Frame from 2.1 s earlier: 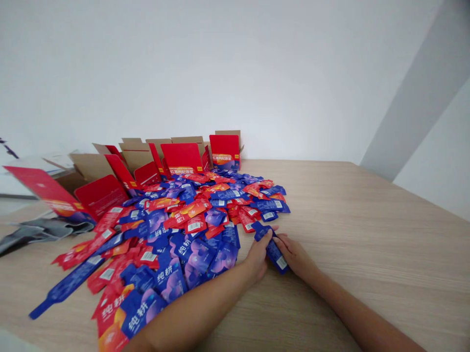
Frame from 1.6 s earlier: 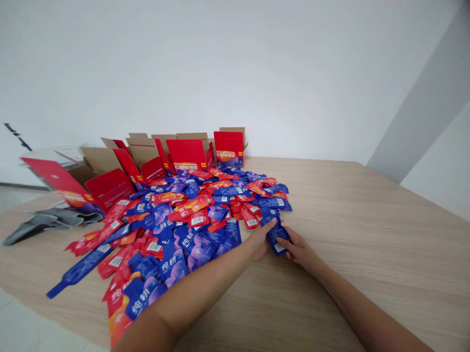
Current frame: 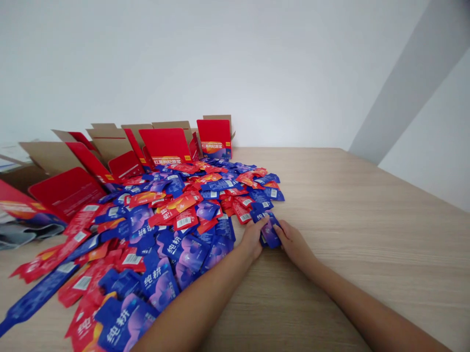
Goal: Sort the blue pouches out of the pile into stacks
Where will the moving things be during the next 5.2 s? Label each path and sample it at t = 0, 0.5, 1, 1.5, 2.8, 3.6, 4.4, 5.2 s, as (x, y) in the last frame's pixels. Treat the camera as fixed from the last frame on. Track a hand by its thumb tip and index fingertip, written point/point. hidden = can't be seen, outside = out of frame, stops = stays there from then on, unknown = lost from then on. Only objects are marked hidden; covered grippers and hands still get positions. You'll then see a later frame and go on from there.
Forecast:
stack of blue pouches: (264, 229) (264, 228) (271, 237) (270, 231) (266, 224) (270, 229) (273, 232) (269, 234)
blue pouch: (270, 230) (292, 215) (284, 229) (270, 231) (266, 223) hidden hidden hidden
blue pouch: (262, 200) (262, 200) (262, 200) (262, 200) (263, 197) (273, 224) hidden hidden
left hand: (270, 214)/(268, 215) (251, 205)/(269, 211) (274, 214)/(275, 221) (260, 208)/(267, 211) (259, 211)/(262, 207) (270, 217)/(267, 214) (272, 213)/(275, 214) (258, 205)/(261, 203)
right hand: (273, 225)/(271, 230) (297, 217)/(296, 225) (291, 227)/(285, 230) (280, 232)/(280, 236) (267, 200)/(274, 208) (279, 228)/(278, 220) (268, 242)/(271, 233) (272, 251)/(275, 261)

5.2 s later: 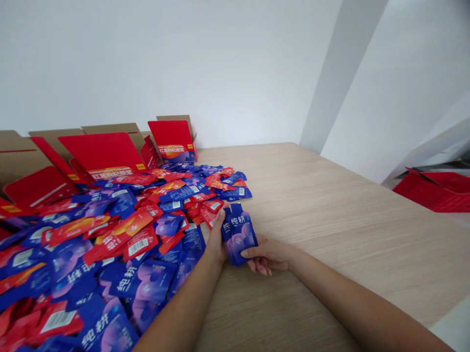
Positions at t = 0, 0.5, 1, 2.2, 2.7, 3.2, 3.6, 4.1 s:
stack of blue pouches: (239, 237) (237, 247) (246, 228) (238, 225) (241, 224) (235, 221) (235, 222) (241, 220)
blue pouch: (238, 194) (238, 194) (238, 194) (253, 198) (245, 224) (234, 221) (233, 222) hidden
left hand: (224, 209)/(228, 205) (232, 213)/(235, 207) (246, 218)/(249, 217) (236, 214)/(234, 209) (243, 218)/(235, 211) (233, 216)/(233, 211) (233, 217)/(233, 211) (240, 216)/(234, 209)
right hand: (242, 255)/(247, 263) (242, 250)/(231, 256) (243, 225)/(240, 225) (260, 199)/(259, 211) (244, 229)/(248, 229) (250, 208)/(249, 208) (237, 200)/(241, 199) unknown

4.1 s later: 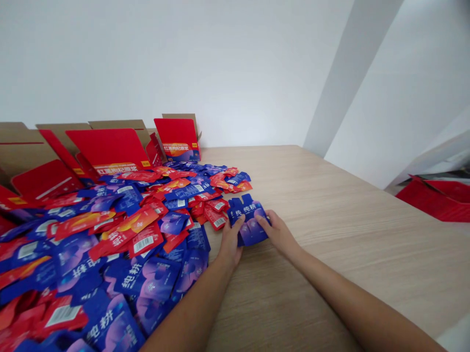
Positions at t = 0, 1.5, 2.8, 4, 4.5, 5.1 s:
stack of blue pouches: (246, 221) (252, 216) (259, 216) (263, 206) (258, 214) (266, 212)
left hand: (246, 217)/(239, 209) (256, 220)/(249, 212) (256, 227)/(247, 216) (274, 206)/(263, 200) (260, 205)/(254, 204) (240, 193)/(237, 189)

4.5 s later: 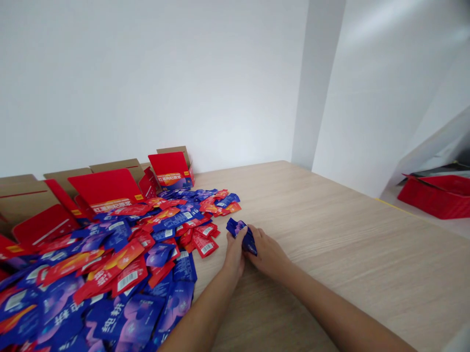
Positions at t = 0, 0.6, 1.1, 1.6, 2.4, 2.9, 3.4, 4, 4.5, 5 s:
stack of blue pouches: (243, 236) (252, 233) (249, 232) (256, 223) (261, 222) (255, 224) (261, 222) (258, 221) (269, 214) (272, 216)
blue pouch: hidden hidden hidden (221, 190) (241, 225) (243, 225) hidden hidden hidden hidden
blue pouch: hidden hidden hidden hidden (231, 199) (231, 199) (231, 199) (235, 201) (238, 202) (252, 282)
left hand: (243, 227)/(239, 226) (227, 216)/(224, 212) (227, 205)/(225, 203) (215, 194)/(220, 197) (244, 233)/(244, 226) (246, 232)/(248, 227) (229, 208)/(232, 213) unknown
right hand: (250, 250)/(247, 225) (267, 244)/(257, 225) (263, 242)/(255, 224) (265, 236)/(261, 217) (260, 223)/(257, 221) (257, 226)/(253, 222) (262, 222)/(258, 220) (260, 221)/(255, 219) (271, 215)/(269, 211) (273, 217)/(271, 213)

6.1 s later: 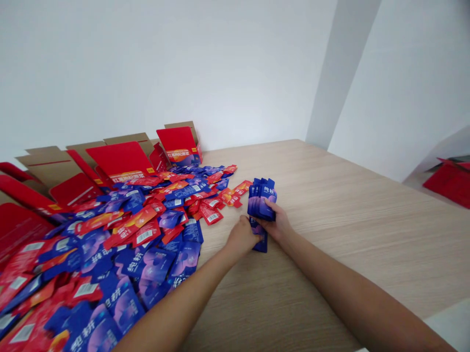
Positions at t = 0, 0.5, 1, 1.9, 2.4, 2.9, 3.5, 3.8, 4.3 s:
stack of blue pouches: (262, 200) (253, 204) stops
right hand: (264, 201)/(262, 199) (254, 205)/(251, 202) (261, 202)/(254, 201) stops

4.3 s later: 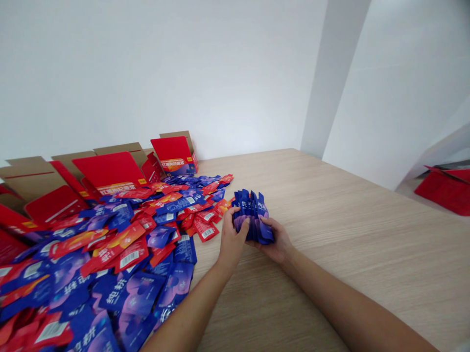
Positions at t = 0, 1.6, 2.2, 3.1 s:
stack of blue pouches: (252, 217) (259, 213) (260, 216) (268, 211)
blue pouch: hidden (228, 192) (251, 253) (221, 220)
left hand: (246, 218)/(239, 209) (224, 193)/(226, 195) (259, 291)/(251, 253) (226, 219)/(227, 219)
right hand: (259, 219)/(251, 215) (261, 210)/(258, 209) (263, 213)/(262, 212) (267, 209)/(266, 206)

